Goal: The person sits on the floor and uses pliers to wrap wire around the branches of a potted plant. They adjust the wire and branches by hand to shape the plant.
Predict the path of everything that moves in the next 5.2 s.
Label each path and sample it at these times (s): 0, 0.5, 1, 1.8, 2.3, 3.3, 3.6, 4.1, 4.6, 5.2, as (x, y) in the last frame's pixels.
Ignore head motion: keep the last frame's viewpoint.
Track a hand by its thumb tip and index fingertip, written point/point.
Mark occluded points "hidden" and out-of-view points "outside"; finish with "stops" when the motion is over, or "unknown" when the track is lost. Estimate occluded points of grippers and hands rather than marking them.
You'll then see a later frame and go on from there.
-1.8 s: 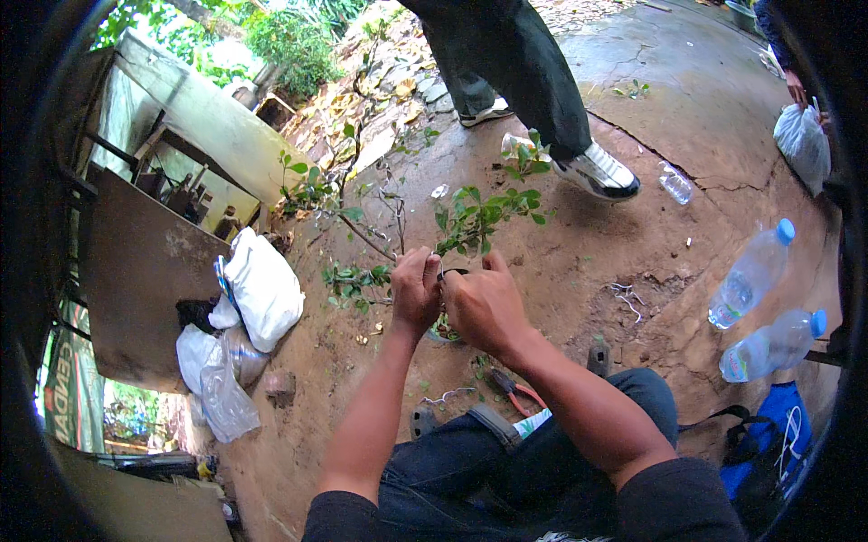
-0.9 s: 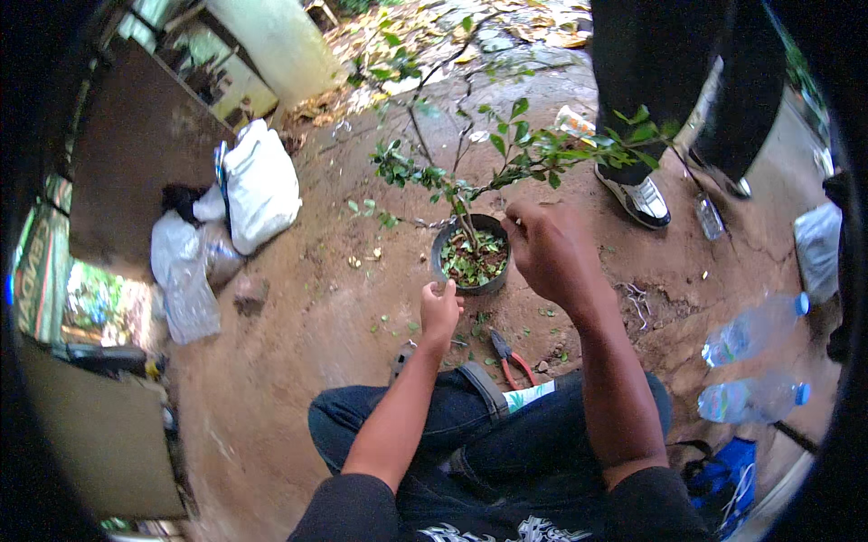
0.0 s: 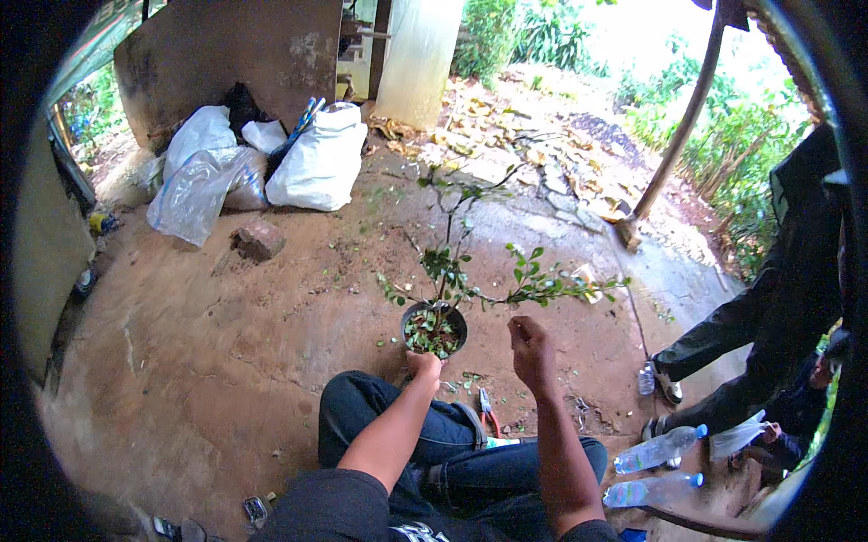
small tree in black pot: (435, 314) (432, 304) (432, 304) (436, 294) (429, 299) (432, 300) (435, 299) (431, 294) stops
left hand: (428, 355)/(421, 347) (454, 345)/(458, 345) (479, 320)/(478, 299) (482, 305)/(481, 303) (492, 308)/(490, 305) (487, 299)/(483, 302) (485, 299)/(480, 305) (479, 292)/(480, 296) stops
right hand: (512, 326)/(513, 325) (508, 328)/(510, 328) (500, 330)/(495, 330) (483, 347)/(490, 342) (497, 329)/(498, 294) (500, 319)/(508, 318) (505, 293)/(494, 290) (495, 264)/(487, 277) (492, 283)/(485, 292) (491, 300)/(488, 304)

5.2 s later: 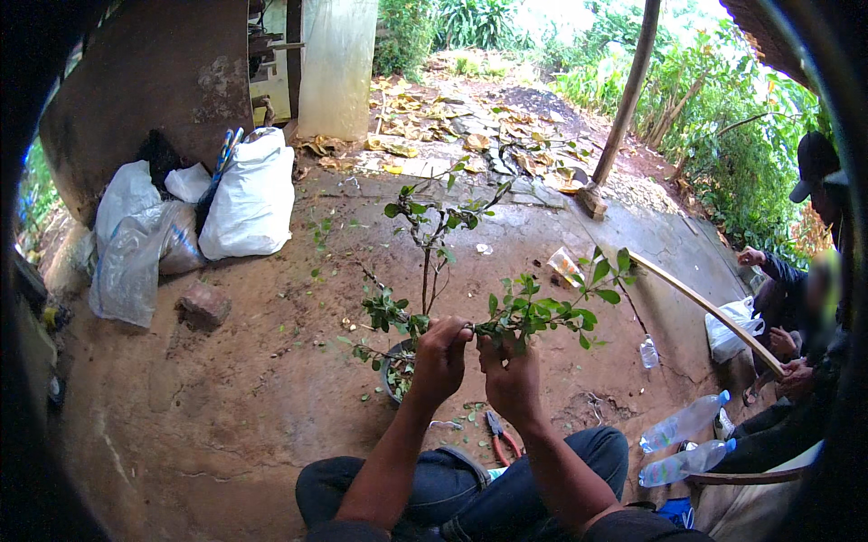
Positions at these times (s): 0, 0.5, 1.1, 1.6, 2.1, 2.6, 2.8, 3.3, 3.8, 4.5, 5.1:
left hand: (467, 329)/(466, 332) (471, 334)/(472, 332) (467, 329)/(466, 334) (468, 329)/(467, 334) (477, 331)/(477, 333) (470, 328)/(470, 328) (470, 329)/(470, 330) (472, 329)/(471, 329) (473, 328)/(473, 328) (489, 330)/(485, 317) (375, 376)/(371, 375)
right hand: (486, 340)/(482, 344) (480, 342)/(488, 349) (480, 344)/(477, 326) (473, 306)/(478, 314) (490, 336)/(483, 301) (480, 333)/(490, 329) (481, 332)/(493, 334) (481, 325)/(493, 331) (480, 320)/(498, 329) (499, 320)/(511, 332) (477, 368)/(485, 378)

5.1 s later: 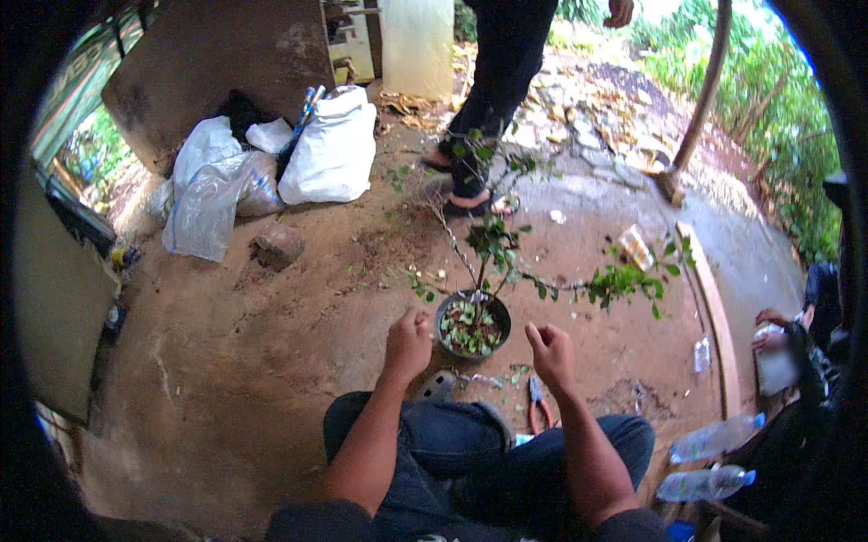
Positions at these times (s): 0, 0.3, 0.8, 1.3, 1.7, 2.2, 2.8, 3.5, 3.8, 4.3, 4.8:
small tree in black pot: (475, 306) (474, 310) (463, 306) (450, 298) stops
orange-handled pliers: (537, 404) (537, 404) (537, 404) (537, 404) (537, 404) (537, 404) (537, 404) (537, 404) (537, 404) (536, 391) (523, 384)
short bent silver wire: (477, 379) (477, 379) (477, 379) (498, 365) (563, 396) (593, 370) (522, 411) (434, 361) (413, 347) (410, 320) (398, 320)
long curly silver wire: (637, 396) (637, 396) (637, 396) (637, 396) (631, 395) (624, 395) (493, 354) (447, 355) (423, 345) (409, 314) (413, 314)
left hand: (428, 319)/(425, 318) (444, 336)/(423, 324) (433, 340)/(433, 328) (467, 365)/(462, 350) (522, 396)/(521, 390) (514, 379)/(525, 368) (488, 380)/(478, 361) (427, 361)/(426, 358) (402, 354)/(403, 352) (422, 329)/(410, 341) (436, 330)/(424, 333)
right hand: (528, 328)/(535, 340) (497, 353)/(505, 354) (481, 385)/(481, 376) (485, 389)/(486, 390) (608, 375)/(612, 372) (619, 402)/(631, 395) (492, 356)/(487, 360) (451, 365)/(453, 375) (476, 371)/(483, 354) (534, 419)/(549, 400) (524, 399)/(536, 397)

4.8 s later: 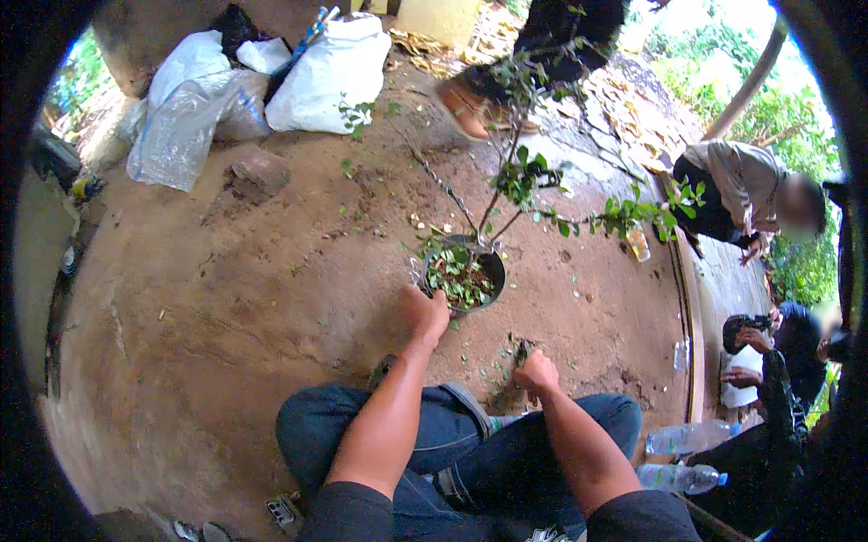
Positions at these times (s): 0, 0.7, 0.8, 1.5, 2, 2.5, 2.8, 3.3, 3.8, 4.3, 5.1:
small tree in black pot: (467, 259) (441, 267) stops
orange-handled pliers: (523, 359) (505, 337) (496, 348) (479, 352) (470, 334) (467, 330) (468, 330) (466, 333) (463, 339) (464, 334) (473, 346)
short bent silver wire: (418, 280) (381, 324) (389, 336) hidden hidden hidden hidden hidden hidden hidden hidden
long curly silver wire: (415, 270) (390, 318) (399, 333) (439, 313) (429, 296) (424, 295) (424, 298) (426, 300) (415, 312) (417, 308) (412, 324)
left hand: (439, 291)/(423, 293) (392, 326)/(375, 335) (395, 339)/(379, 348) (408, 308)/(407, 327) (386, 299)/(382, 320) (382, 299)/(376, 320) (382, 299)/(375, 322) (387, 296)/(379, 322) (382, 287)/(374, 323) (377, 282)/(377, 320) (364, 295)/(345, 308)
right hand: (519, 374)/(530, 373) (486, 346)/(487, 357) (478, 353)/(481, 369) (470, 372)/(459, 361) (463, 364)/(463, 344) (459, 359)/(460, 341) (459, 358)/(461, 340) (457, 354)/(463, 342) (457, 354)/(464, 344) (459, 353)/(457, 342) (474, 362)/(467, 353)

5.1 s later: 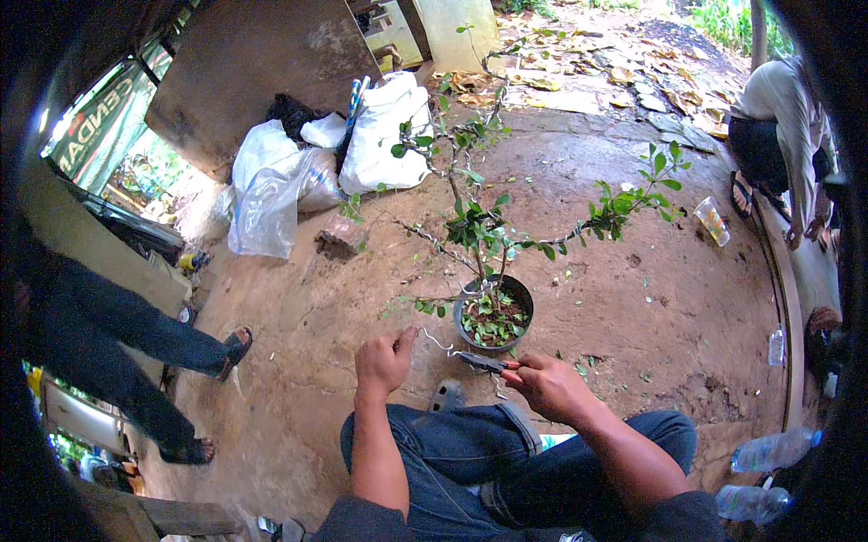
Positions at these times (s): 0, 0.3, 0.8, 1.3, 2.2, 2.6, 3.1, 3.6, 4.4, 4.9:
orange-handled pliers: (495, 366) (502, 359) (496, 361) (495, 375) (482, 370) (478, 370) (488, 375) (469, 392) (482, 360) (537, 380)
long curly silver wire: (449, 350) (457, 342) (452, 345) (451, 355) (445, 354) (440, 352) (445, 349) (428, 355) (440, 314) (483, 325)
left hand: (413, 329)/(405, 341) (424, 326)/(414, 333) (429, 319)/(426, 330) (431, 323)/(426, 332) (432, 323)/(426, 342) (424, 320)/(422, 338) (415, 317)/(417, 336) (406, 331)/(409, 346) (407, 333)/(391, 326) (493, 334)/(493, 343)
right hand: (505, 381)/(508, 373) (511, 373)/(516, 368) (504, 374)/(506, 368) (504, 390)/(513, 387) (491, 390)/(501, 383) (485, 392)/(497, 386) (493, 396)/(497, 389) (479, 407)/(460, 415) (481, 376)/(487, 385) (536, 397)/(541, 404)

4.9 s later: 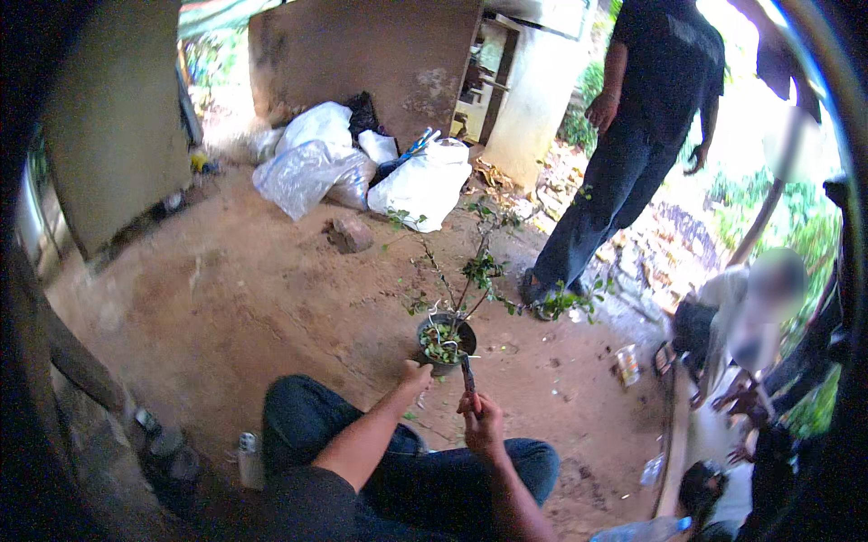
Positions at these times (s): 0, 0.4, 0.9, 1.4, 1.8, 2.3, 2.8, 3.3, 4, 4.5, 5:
small tree in black pot: (449, 325) (455, 329) (428, 332) (383, 329) (386, 331) (374, 333) (382, 331) (390, 327) (389, 316) stops
orange-handled pliers: (469, 386) (483, 378) (479, 383) (448, 384) (447, 384) (445, 376) (418, 352) (426, 354) (457, 394) (392, 381) (388, 379)
short bent silver wire: (420, 400) (420, 392) (420, 383) (398, 382) (409, 387) (410, 380) (411, 372) (413, 362) (413, 362) hidden hidden
long curly silver wire: (452, 333) (463, 322) (459, 330) (414, 337) (413, 338) (444, 338) (425, 319) (421, 320) (420, 372) (373, 354) (366, 351)
left hand: (431, 362)/(426, 370) (444, 359)/(447, 368) (411, 364)/(404, 356) (372, 365)/(368, 364) (390, 367)/(359, 367) (376, 396)/(370, 388) (378, 409)/(376, 405) (357, 349)/(358, 354) (411, 367)/(411, 350) (366, 350)/(366, 347) (360, 346)/(361, 345)
right hand: (465, 397)/(464, 406) (472, 396)/(469, 402) (469, 393)/(471, 404) (444, 400)/(447, 397) (441, 399)/(445, 392) (433, 380)/(429, 395) (402, 361)/(408, 367) (417, 366)/(421, 377) (459, 406)/(460, 410) (391, 396)/(390, 399) (384, 394)/(379, 390)

